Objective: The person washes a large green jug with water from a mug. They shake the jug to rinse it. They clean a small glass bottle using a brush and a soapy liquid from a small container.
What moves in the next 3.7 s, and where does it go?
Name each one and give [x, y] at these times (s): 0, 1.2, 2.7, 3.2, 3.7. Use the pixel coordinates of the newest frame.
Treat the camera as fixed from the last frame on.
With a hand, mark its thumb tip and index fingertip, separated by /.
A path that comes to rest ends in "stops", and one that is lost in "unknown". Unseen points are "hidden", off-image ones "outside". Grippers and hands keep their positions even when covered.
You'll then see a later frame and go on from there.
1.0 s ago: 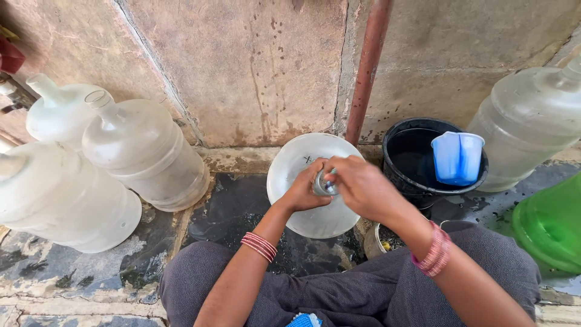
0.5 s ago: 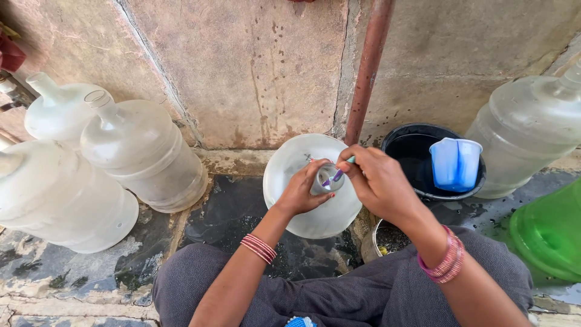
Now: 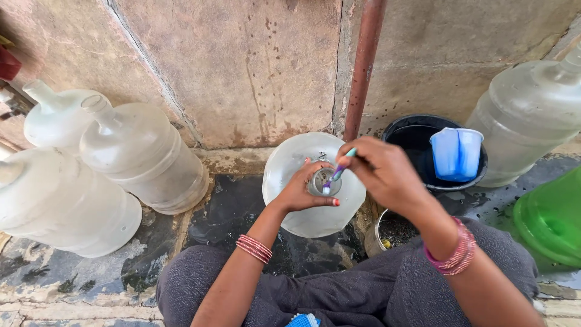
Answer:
purple and teal toothbrush: [339, 172] [331, 178] [333, 190] [317, 172] [316, 179]
left hand: [337, 205]/[333, 169] [333, 195]/[319, 162] [327, 190]/[318, 160] [327, 191]/[321, 161] [331, 198]/[330, 167]
right hand: [344, 163]/[341, 158] [332, 178]/[332, 172] [342, 163]/[339, 170] [322, 173]/[319, 167] [323, 180]/[318, 174]

